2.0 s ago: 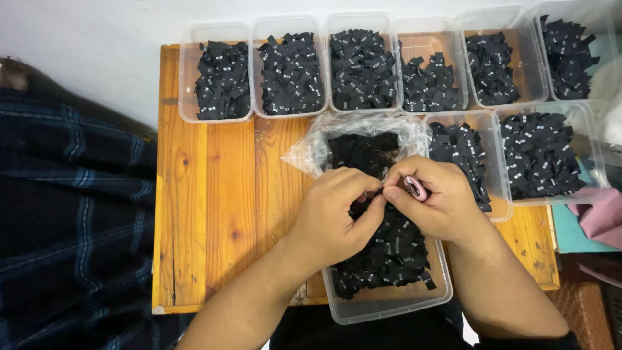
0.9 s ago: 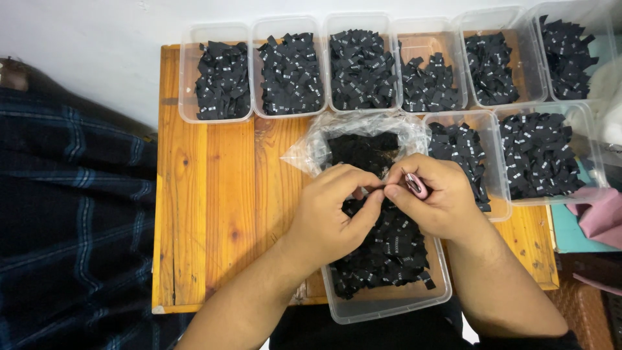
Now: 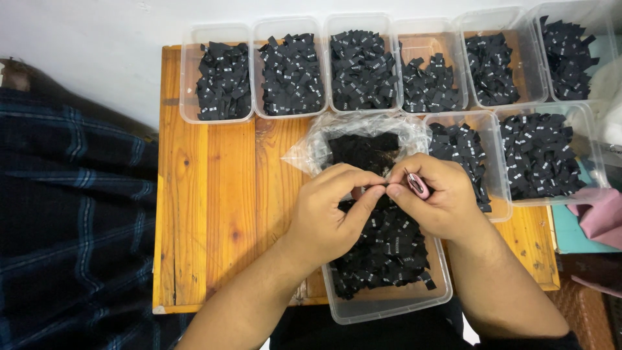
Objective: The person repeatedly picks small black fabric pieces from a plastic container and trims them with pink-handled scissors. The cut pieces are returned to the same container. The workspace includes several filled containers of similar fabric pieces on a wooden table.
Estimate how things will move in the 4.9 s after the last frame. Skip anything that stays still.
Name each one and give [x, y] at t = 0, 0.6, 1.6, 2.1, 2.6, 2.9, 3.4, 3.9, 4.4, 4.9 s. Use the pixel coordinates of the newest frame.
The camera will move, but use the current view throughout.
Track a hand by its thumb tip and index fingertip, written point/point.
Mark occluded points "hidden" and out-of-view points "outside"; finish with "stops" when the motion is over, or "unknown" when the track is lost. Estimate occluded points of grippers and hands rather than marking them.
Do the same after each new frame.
pink-handled thread snips: [417, 185] [417, 185] [415, 185] [413, 186] [412, 185] [412, 185] [411, 184] [412, 183] [409, 176] [399, 178]
small black fabric label: [385, 184] [385, 185] [384, 185] [383, 186] [382, 185] [383, 185] [382, 185] [381, 184] [371, 175] [367, 172]
left hand: [382, 183]/[386, 184] [383, 185]/[386, 185] [380, 186]/[386, 186] [379, 185]/[385, 187] [380, 186]/[383, 188] [379, 185]/[384, 187] [377, 185]/[383, 187] [377, 184]/[381, 184] [362, 173]/[370, 169] [358, 170]/[366, 166]
right hand: [387, 184]/[391, 184] [386, 185]/[392, 185] [386, 186]/[389, 185] [385, 184]/[390, 184] [384, 184]/[389, 184] [384, 183]/[389, 184] [383, 183]/[387, 184] [384, 185]/[387, 184] [414, 182]/[382, 174] [388, 177]/[379, 178]

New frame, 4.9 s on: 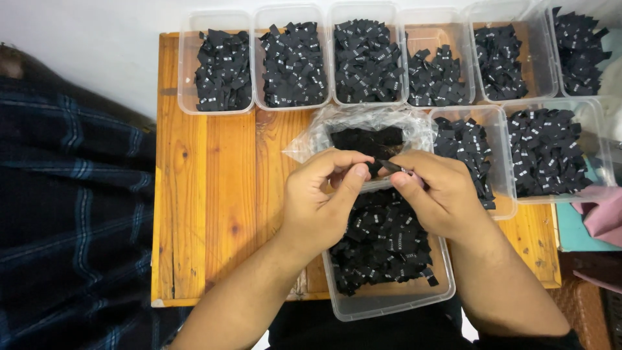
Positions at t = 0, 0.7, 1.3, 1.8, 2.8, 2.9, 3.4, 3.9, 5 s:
pink-handled thread snips: [405, 173] [402, 174] [401, 173] [404, 174] [417, 159] [419, 158] [477, 134] [501, 132] [480, 153]
left hand: [364, 164]/[373, 160] [367, 164]/[371, 163] [369, 166]/[373, 162] [368, 165]/[374, 161] [353, 171]/[380, 152] [354, 171]/[380, 151] [349, 128]/[365, 95] [367, 97]/[377, 52] [369, 219]/[361, 225]
right hand: [394, 173]/[385, 173] [388, 175]/[383, 176] [387, 177]/[384, 175] [389, 176]/[385, 176] [409, 161]/[392, 157] [414, 162]/[398, 156] [479, 138]/[450, 125] [506, 138]/[472, 123] [454, 148]/[457, 137]

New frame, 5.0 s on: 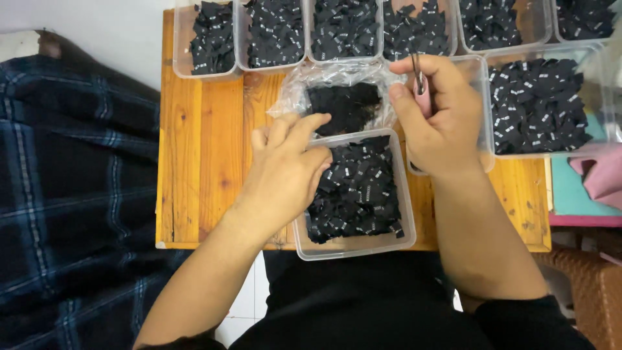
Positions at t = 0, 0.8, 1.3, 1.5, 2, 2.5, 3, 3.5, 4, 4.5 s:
pink-handled thread snips: [421, 86] [377, 138] [379, 133] [381, 131] [382, 124] [382, 121] [379, 124] [384, 119] [351, 122] [351, 127]
small black fabric label: hidden [334, 145] [334, 129] [337, 118] [331, 108] [338, 118] [342, 117] [342, 117] [326, 105] [323, 109]
left hand: [326, 162]/[321, 169] [325, 147]/[315, 124] [334, 133]/[333, 124] [335, 123]/[332, 119] [328, 113]/[326, 102] [327, 115]/[326, 103] [332, 114]/[329, 105] [334, 114]/[333, 101] [314, 104]/[320, 100] [313, 105]/[320, 101]
right hand: [397, 83]/[396, 71] [343, 147]/[343, 145] [345, 142]/[347, 138] [345, 139]/[347, 135] [348, 130]/[351, 123] [352, 125]/[351, 119] [348, 130]/[349, 122] [357, 118]/[353, 120] [345, 125]/[336, 123] [344, 131]/[341, 135]

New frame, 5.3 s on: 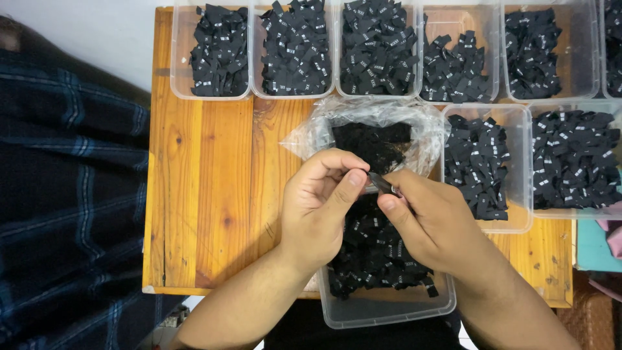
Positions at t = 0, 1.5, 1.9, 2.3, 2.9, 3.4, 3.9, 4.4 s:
pink-handled thread snips: [395, 190] [396, 190] [397, 191] [397, 191] [400, 189] [398, 190] [408, 185] [431, 208]
small black fabric label: [369, 174] [372, 175] [372, 175] [376, 177] [377, 176] [376, 177] [380, 178] [387, 188]
left hand: [359, 169]/[362, 162] [362, 172]/[366, 164] [363, 172]/[367, 164] [369, 176]/[371, 168] [366, 177]/[369, 169] [369, 178]/[372, 169] [374, 180]/[375, 171] [385, 189]/[395, 179]
right hand: [386, 196]/[379, 195] [389, 194]/[379, 196] [387, 194]/[380, 197] [388, 195]/[381, 197] [393, 193]/[383, 199] [388, 192]/[382, 198] [400, 188]/[393, 188] [398, 192]/[394, 185]

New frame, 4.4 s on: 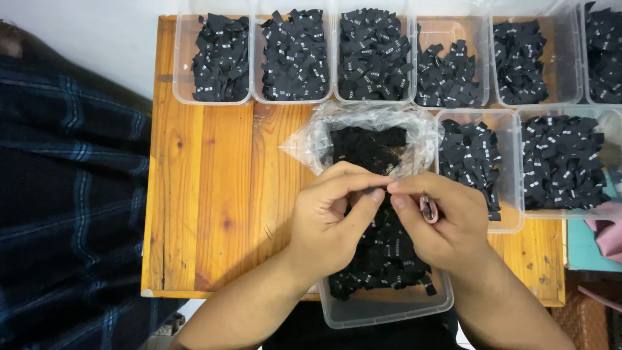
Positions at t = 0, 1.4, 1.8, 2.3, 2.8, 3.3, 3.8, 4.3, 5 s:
pink-handled thread snips: [428, 207] [411, 186] [398, 187] stops
small black fabric label: [385, 189] [376, 172] [364, 173] [364, 176] stops
left hand: [384, 189]/[393, 179] [367, 180]/[367, 166] [358, 174]/[367, 167] [354, 172]/[362, 167] [357, 174]/[363, 171] [359, 176]/[364, 170] [359, 176]/[364, 172] [357, 175]/[364, 171] [361, 178]/[365, 172]
right hand: [395, 192]/[392, 186] [422, 185]/[396, 167] [392, 194]/[392, 173] [391, 193]/[386, 179] stops

